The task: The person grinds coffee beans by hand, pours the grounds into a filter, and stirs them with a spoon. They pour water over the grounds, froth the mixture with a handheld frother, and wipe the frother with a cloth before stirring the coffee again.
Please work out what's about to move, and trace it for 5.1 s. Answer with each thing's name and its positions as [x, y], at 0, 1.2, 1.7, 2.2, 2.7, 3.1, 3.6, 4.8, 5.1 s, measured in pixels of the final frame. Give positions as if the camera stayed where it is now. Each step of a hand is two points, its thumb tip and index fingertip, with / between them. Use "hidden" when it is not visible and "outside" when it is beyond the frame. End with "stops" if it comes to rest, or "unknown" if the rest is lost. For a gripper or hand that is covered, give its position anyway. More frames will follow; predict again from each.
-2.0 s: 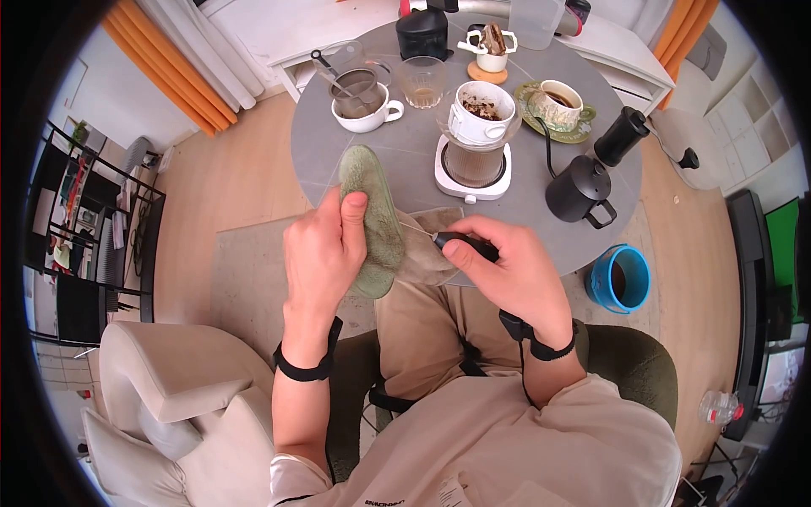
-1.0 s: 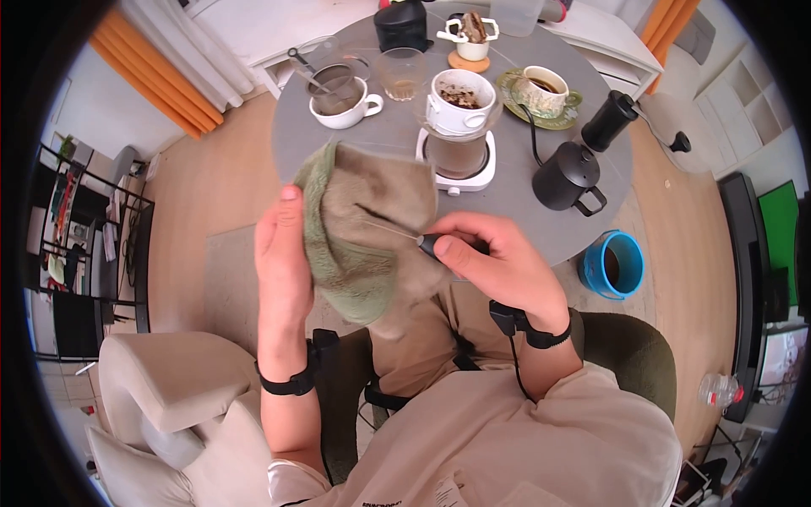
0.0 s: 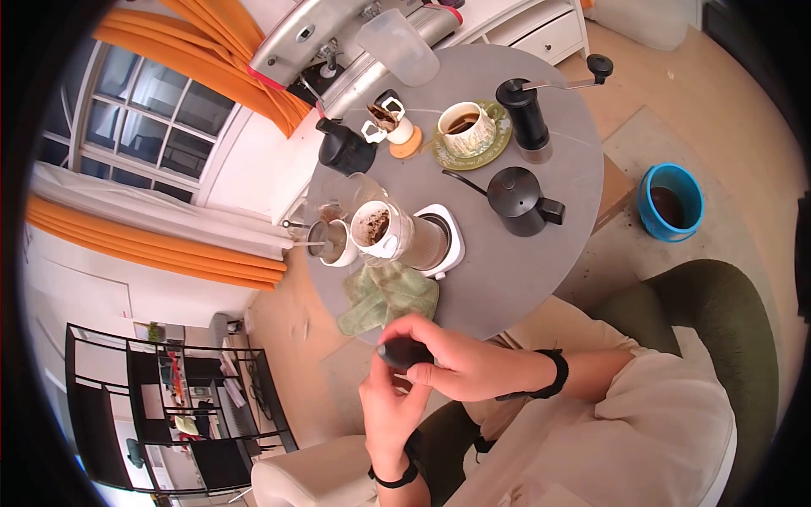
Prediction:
black handheld frother: [404, 354] [328, 178] [334, 185] stops
clear dripper with white coffee filter: [380, 229] [380, 229] [380, 229] [380, 229] [380, 229] [380, 229] [357, 231] [349, 248] [348, 252]
left hand: [425, 364]/[403, 350] [332, 170]/[326, 185] [337, 177]/[335, 189] [325, 181]/[323, 192] [317, 184]/[320, 195] [394, 234]/[340, 202] [385, 224]/[341, 217] [367, 240]/[338, 234] [366, 243]/[336, 238]
right hand: [413, 370]/[384, 339] [472, 290]/[464, 277] [472, 287]/[464, 280] [471, 287]/[463, 282] [470, 288]/[464, 283] [468, 288]/[461, 282] [470, 293]/[463, 288] stops

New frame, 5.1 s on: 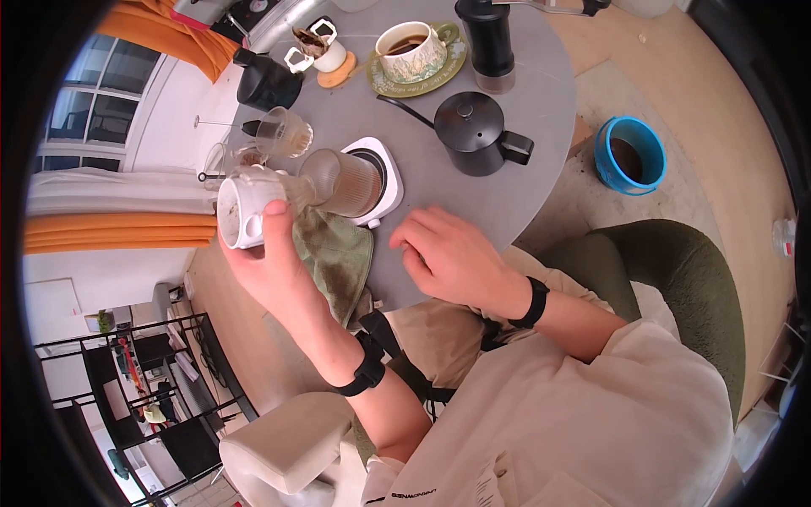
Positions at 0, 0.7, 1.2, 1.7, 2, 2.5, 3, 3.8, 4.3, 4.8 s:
clear dripper with white coffee filter: [257, 207] [264, 209] [265, 214] [270, 209] [279, 204] [284, 205] [280, 209] [213, 265] [190, 348] [184, 348]
ribbed glass of coffee: [341, 183] [341, 183] [341, 183] [341, 183] [341, 183] [341, 183] [341, 183] [330, 186] [338, 178] [327, 230]
left hand: [276, 194]/[243, 190] [283, 203]/[249, 196] [276, 209]/[249, 200] [316, 200]/[224, 206] [342, 195]/[223, 188] [347, 195]/[231, 187] [339, 195]/[234, 211] [221, 252]/[195, 273] [192, 351]/[171, 343] [188, 355]/[169, 342]

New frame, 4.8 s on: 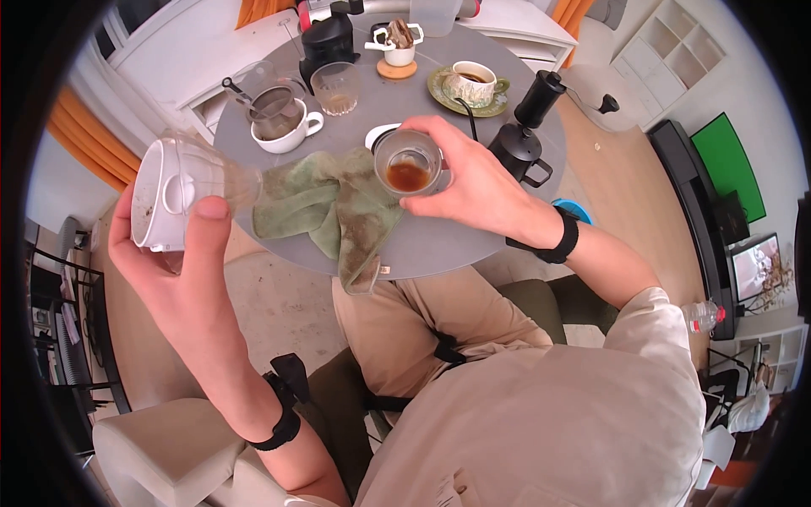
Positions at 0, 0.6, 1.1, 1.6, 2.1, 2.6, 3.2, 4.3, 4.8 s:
clear dripper with white coffee filter: [184, 193] [215, 184] [224, 183] [218, 186] [219, 185] [226, 183] [212, 186] [251, 180] [337, 42]
ribbed glass of coffee: [408, 164] [444, 232] [452, 241] [457, 214] [451, 212] [459, 192] [500, 27] [434, 133] [452, 125]
left hand: [213, 187]/[144, 187] [250, 186]/[170, 175] [256, 186]/[179, 172] [244, 184]/[172, 171] [252, 183]/[175, 171] [264, 183]/[181, 170] [260, 193]/[170, 171] [288, 183]/[212, 159] [377, 50]/[304, 27]
right hand: [413, 202]/[406, 128] [439, 268]/[419, 192] [448, 277]/[424, 204] [443, 256]/[430, 174] [441, 255]/[432, 172] [452, 231]/[444, 146] [493, 40]/[501, 2] [416, 166]/[422, 115] [422, 157]/[431, 111]

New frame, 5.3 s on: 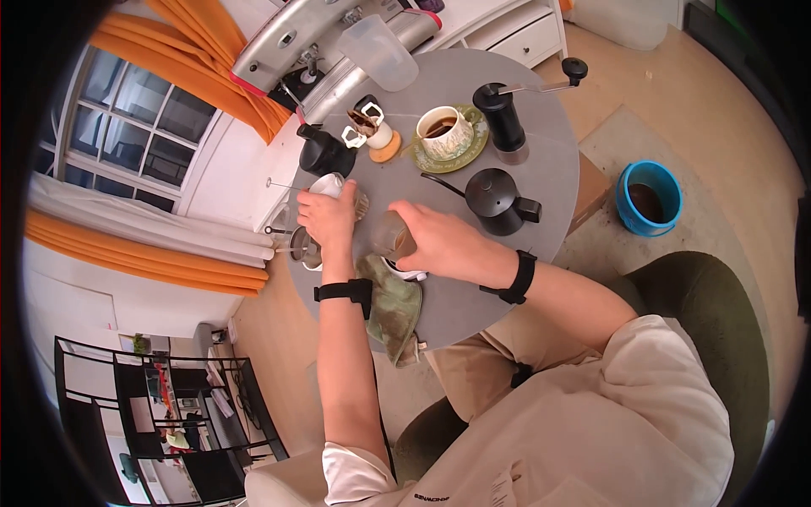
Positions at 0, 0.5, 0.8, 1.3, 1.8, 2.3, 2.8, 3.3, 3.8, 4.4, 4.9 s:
black handheld frother: hidden hidden hidden hidden [247, 194] [361, 317] [339, 317] [340, 329] [332, 328] [324, 360] [328, 357]
ribbed glass of coffee: [393, 234] [398, 242] [417, 271] [448, 293] [381, 252] [384, 244] [385, 249] [384, 255] [381, 261] stops
left hand: [353, 183]/[303, 193] [286, 191]/[271, 205] [300, 190]/[290, 197] [300, 187]/[296, 190] [217, 199]/[222, 203] [332, 308]/[336, 304] [335, 320]/[342, 313] [340, 332]/[337, 323] [330, 346]/[328, 319] [326, 375]/[312, 345] [328, 377]/[307, 356]
right hand: [405, 263]/[399, 212] [412, 270]/[397, 215] [441, 301]/[409, 237] [476, 318]/[432, 260] [397, 280]/[377, 226] [393, 269]/[380, 217] [395, 273]/[380, 220] [396, 279]/[378, 231] [399, 283]/[372, 237] [400, 284]/[366, 248] [400, 282]/[365, 246]

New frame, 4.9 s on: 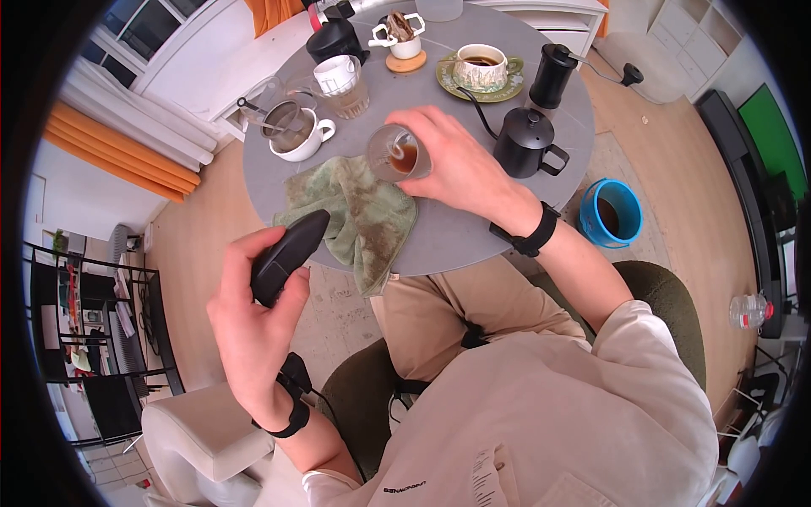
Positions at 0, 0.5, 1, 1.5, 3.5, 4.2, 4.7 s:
black handheld frother: [291, 253] [308, 285] [339, 280] [359, 280] [375, 275] stops
ribbed glass of coffee: [397, 153] [403, 183] [409, 189] [422, 191] [421, 200] [414, 210] [410, 208]
left hand: [295, 276]/[275, 239] [321, 296]/[288, 258] [361, 291]/[325, 253] [385, 295]/[347, 253] [404, 290]/[358, 250] stops
right hand: [411, 181]/[391, 125] [416, 208]/[388, 153] [428, 211]/[390, 159] [443, 216]/[403, 162] [444, 220]/[400, 173] [442, 223]/[392, 187] [441, 217]/[387, 185]

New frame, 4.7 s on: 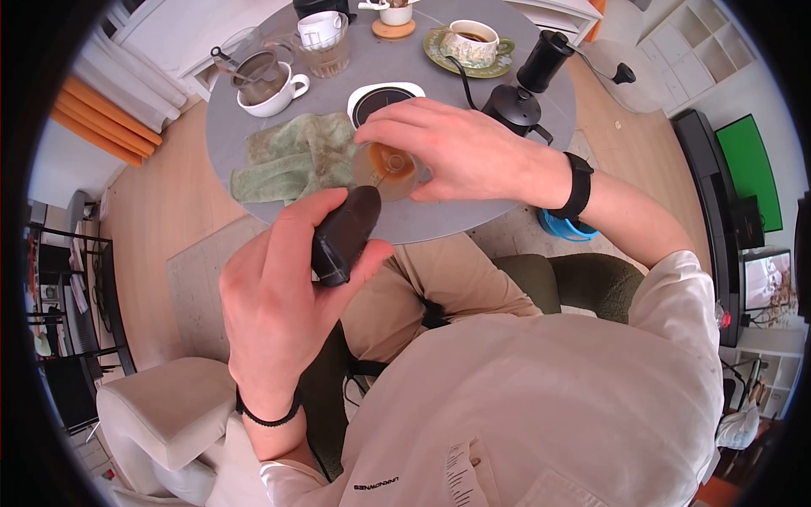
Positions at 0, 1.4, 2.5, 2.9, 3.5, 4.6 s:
black handheld frother: [347, 232] [346, 231] [351, 229] [345, 227] [338, 222] [332, 206]
ribbed glass of coffee: [388, 167] [390, 170] [393, 168] [389, 170] [390, 164] [384, 150]
left hand: [382, 248]/[335, 197] [378, 250]/[332, 199] [379, 244]/[338, 198] [372, 240]/[332, 194] [364, 228]/[327, 185] [355, 207]/[316, 168]
right hand: [418, 180]/[367, 138] [423, 185]/[370, 144] [419, 180]/[364, 139] [414, 178]/[367, 142] [418, 171]/[368, 137] [418, 159]/[367, 121]

